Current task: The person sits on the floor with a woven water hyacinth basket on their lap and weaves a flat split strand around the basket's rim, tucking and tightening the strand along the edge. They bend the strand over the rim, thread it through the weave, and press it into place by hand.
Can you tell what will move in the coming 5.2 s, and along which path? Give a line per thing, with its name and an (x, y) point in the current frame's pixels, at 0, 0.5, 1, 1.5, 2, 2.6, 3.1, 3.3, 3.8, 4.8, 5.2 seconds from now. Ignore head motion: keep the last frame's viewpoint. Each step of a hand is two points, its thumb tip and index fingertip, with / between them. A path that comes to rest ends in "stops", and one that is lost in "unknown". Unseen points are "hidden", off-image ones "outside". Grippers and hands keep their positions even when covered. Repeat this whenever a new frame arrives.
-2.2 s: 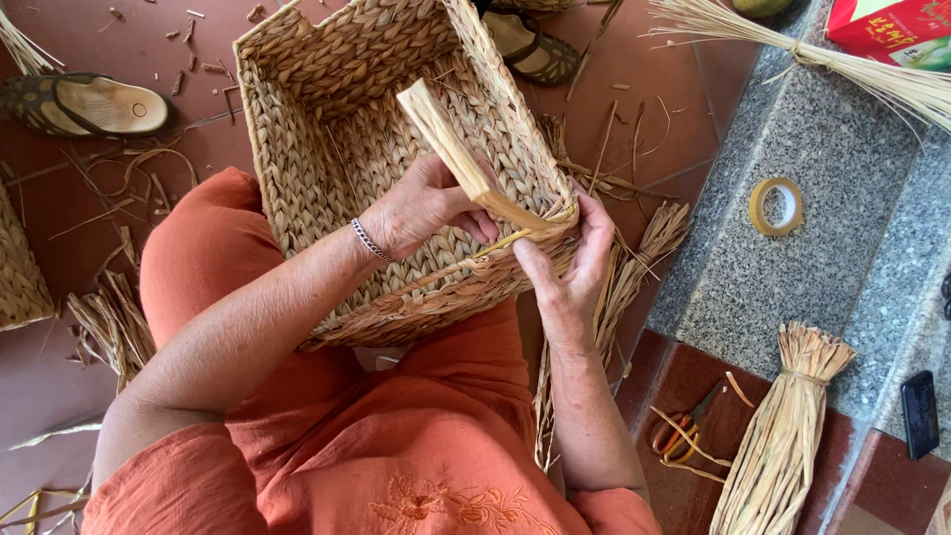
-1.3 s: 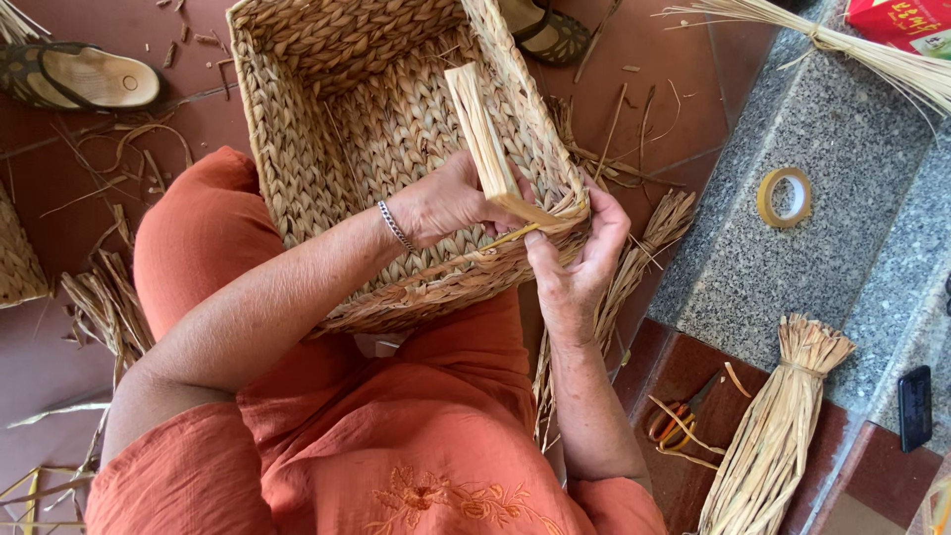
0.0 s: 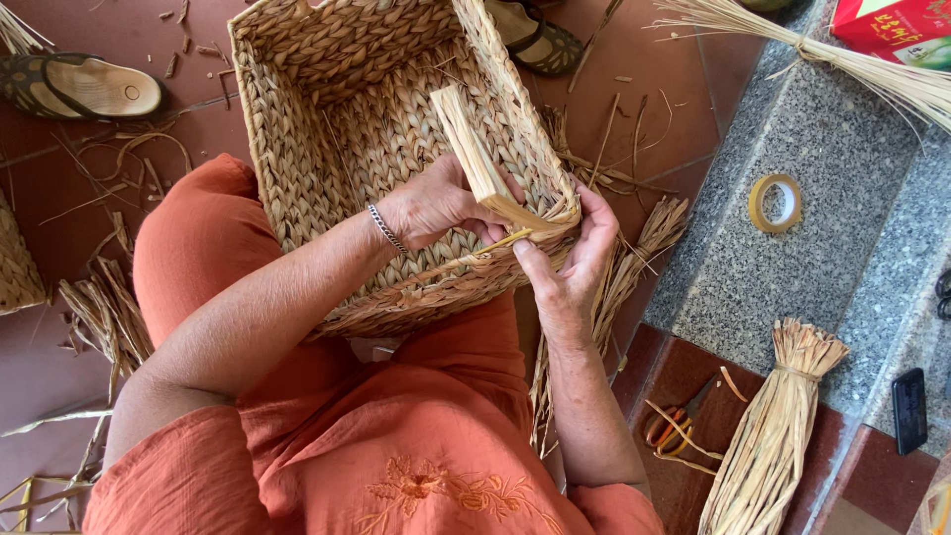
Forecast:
rectangular woven basket: (401, 163) (402, 163) (403, 160) (405, 156) (405, 156) (406, 155) (409, 153) (407, 154) (409, 150) (409, 144) (407, 141)
flat water hyacinth strand: (468, 146) (477, 152) (479, 157) (508, 196) (543, 317) (530, 279) (531, 246) (530, 246) (529, 244) (505, 300) (437, 190)
left hand: (506, 213)/(517, 193) (516, 227)/(523, 201) (515, 224)/(533, 196) (515, 225)/(528, 206) (520, 223)/(522, 213) (497, 230)/(511, 216) (485, 240)/(501, 225) (481, 225)/(496, 217) (507, 235)/(514, 197) (509, 248)/(529, 213) (489, 158)/(495, 175)
right hand: (520, 243)/(583, 190) (521, 240)/(585, 190) (517, 240)/(545, 238) (561, 277)/(571, 279) (571, 419)/(580, 423) (545, 296)/(558, 280) (519, 257)/(504, 238) (522, 253)/(500, 236) (524, 259)/(537, 252) (512, 313)/(513, 331) (535, 219)/(583, 172)

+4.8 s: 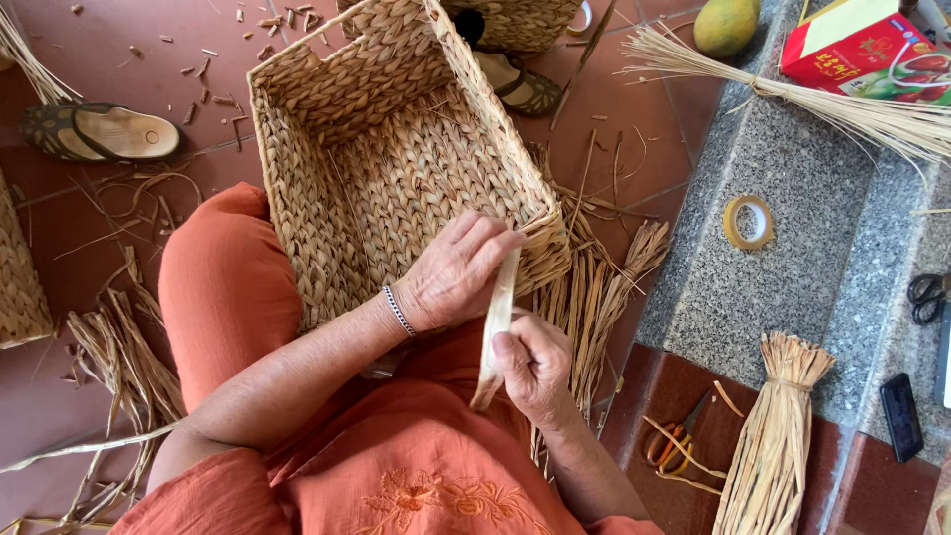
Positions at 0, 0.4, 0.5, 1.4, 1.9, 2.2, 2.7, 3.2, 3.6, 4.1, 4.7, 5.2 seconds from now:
flat water hyacinth strand: (498, 320) (430, 220) (415, 136) (434, 155) (463, 173) (476, 168) (482, 171) (476, 183) (482, 178) (515, 236) (512, 324) (509, 337)
left hand: (499, 270)/(516, 234) (478, 190)/(485, 205) (464, 173)/(471, 193) (384, 77)/(368, 79) (489, 231)/(492, 224) (500, 240)/(504, 228) (499, 237)/(506, 224) (505, 244)/(511, 224) (496, 258)/(501, 205) (490, 257)/(481, 249) (486, 248)/(489, 231) (518, 245)/(511, 234)
right hand: (504, 332)/(507, 351) (523, 242)/(564, 197) (515, 246)/(563, 199) (513, 255)/(562, 209) (512, 255)/(562, 210) (509, 254)/(568, 210) (504, 256)/(565, 215) (505, 254)/(520, 255) (508, 254)/(519, 253) (525, 326)/(537, 325) (532, 429)/(537, 423) (510, 287)/(517, 297)

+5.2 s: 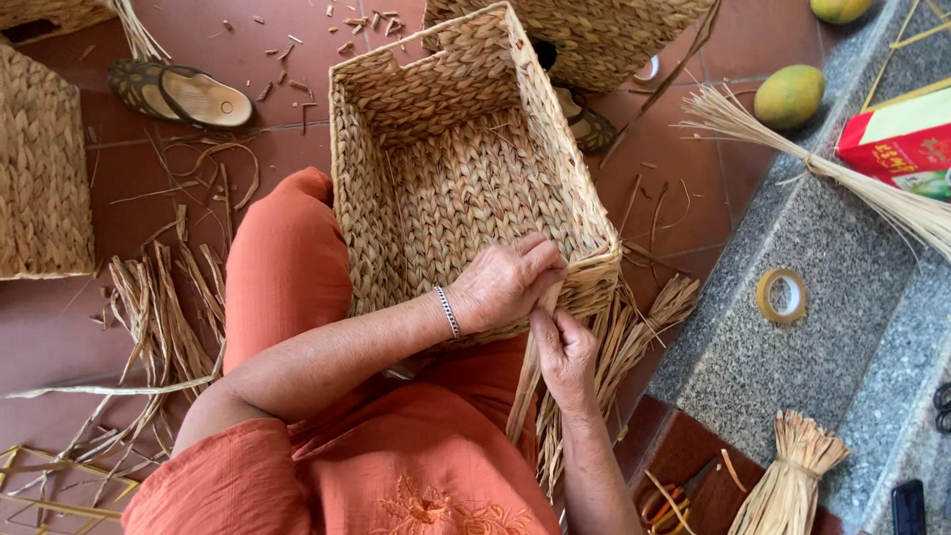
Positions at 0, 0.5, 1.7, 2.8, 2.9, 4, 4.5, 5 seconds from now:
rectangular woven basket: (464, 186) (461, 175) (466, 192) (463, 210) stops
flat water hyacinth strand: (530, 364) (525, 350) (516, 202) (494, 209) (497, 211) (521, 237) (535, 242) (533, 244)
left hand: (558, 278)/(553, 266) (556, 286)/(546, 270) (529, 226)/(543, 223) (459, 140)/(461, 150) (468, 155)/(479, 179) (523, 302)/(537, 281) (538, 309)/(545, 293) (538, 300)/(545, 286)
right hand: (538, 315)/(542, 327) (537, 318)/(534, 331) (574, 291)/(638, 244) (546, 312)/(628, 258) (546, 311)/(626, 258) (544, 316)/(637, 263) (541, 317)/(635, 267) (544, 325)/(581, 316)

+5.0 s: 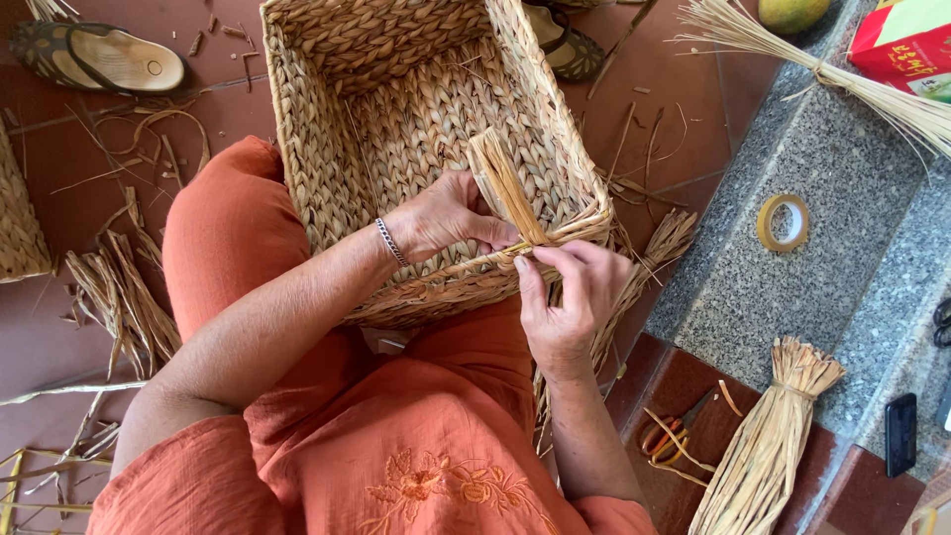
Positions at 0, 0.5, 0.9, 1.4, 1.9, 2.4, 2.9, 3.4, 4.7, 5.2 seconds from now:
flat water hyacinth strand: (502, 178) (514, 174) (506, 178) (521, 194) (531, 315) (535, 330) (522, 283) (508, 283) (487, 276) (542, 332)
left hand: (513, 234)/(519, 220) (517, 238)/(512, 200) (508, 257)/(510, 229) (511, 261)/(512, 225) (511, 257)/(517, 207) (494, 263)/(532, 226) (526, 254)/(522, 234) (520, 247)/(514, 234) (468, 229)/(450, 231) (489, 254)/(502, 232)
right hand: (518, 257)/(551, 246) (526, 251)/(543, 253) (541, 258)/(561, 256) (526, 272)/(533, 274) (540, 420)/(551, 419) (556, 445)/(562, 442) (502, 301)/(504, 312) (482, 304)/(490, 309) (478, 284)/(485, 293) (536, 274)/(543, 304)

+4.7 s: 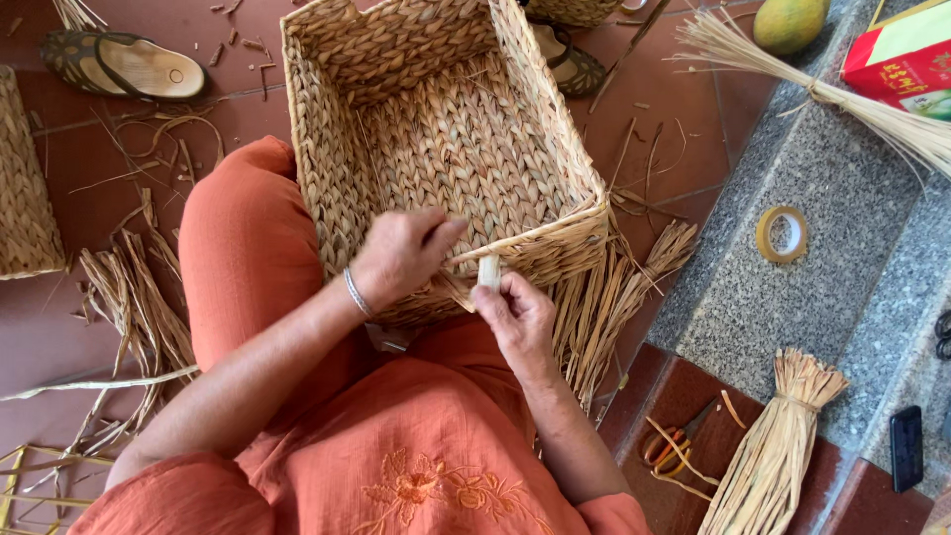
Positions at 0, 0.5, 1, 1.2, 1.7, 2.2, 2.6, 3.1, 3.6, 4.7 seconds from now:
flat water hyacinth strand: (484, 282) (539, 339) (596, 307) (585, 293) (573, 310) (533, 261) (514, 267) (512, 266) (511, 254) (518, 252)
left hand: (465, 234)/(448, 237) (486, 259)/(499, 237) (500, 261)/(499, 245) (502, 254)/(498, 244) (507, 251)/(508, 245) (510, 253)/(508, 239) (504, 239)/(515, 240) (502, 242)/(519, 243) (505, 238)/(528, 234) (527, 226)/(533, 223)
right hand: (475, 290)/(482, 299) (533, 280)/(541, 311) (598, 256)/(566, 284) (595, 286)/(601, 250) (614, 291)/(622, 260) (538, 269)/(549, 249) (526, 260)/(525, 246) (544, 269)/(527, 248) (529, 262)/(526, 239) (528, 251)/(534, 238)

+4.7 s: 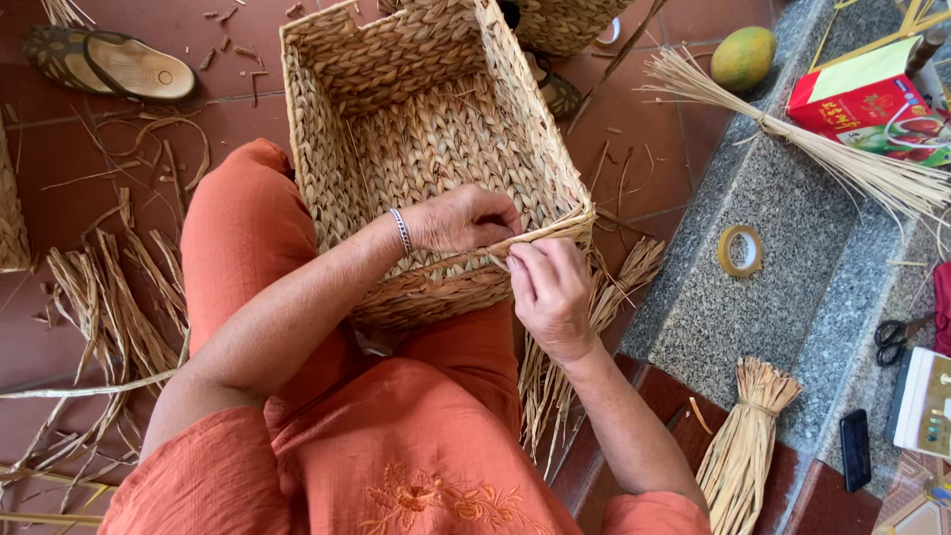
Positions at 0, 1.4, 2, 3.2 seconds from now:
rectangular woven basket: (428, 160) (434, 164) (438, 170) (441, 191)
flat water hyacinth strand: (499, 260) (483, 210) (556, 154) (507, 168)
left hand: (508, 236)/(513, 233) (476, 175)/(474, 205) (555, 202)/(531, 209) (385, 273)/(390, 258)
right hand: (509, 258)/(516, 245) (478, 275)/(587, 200) (481, 265)/(595, 209) (551, 305)/(562, 289)

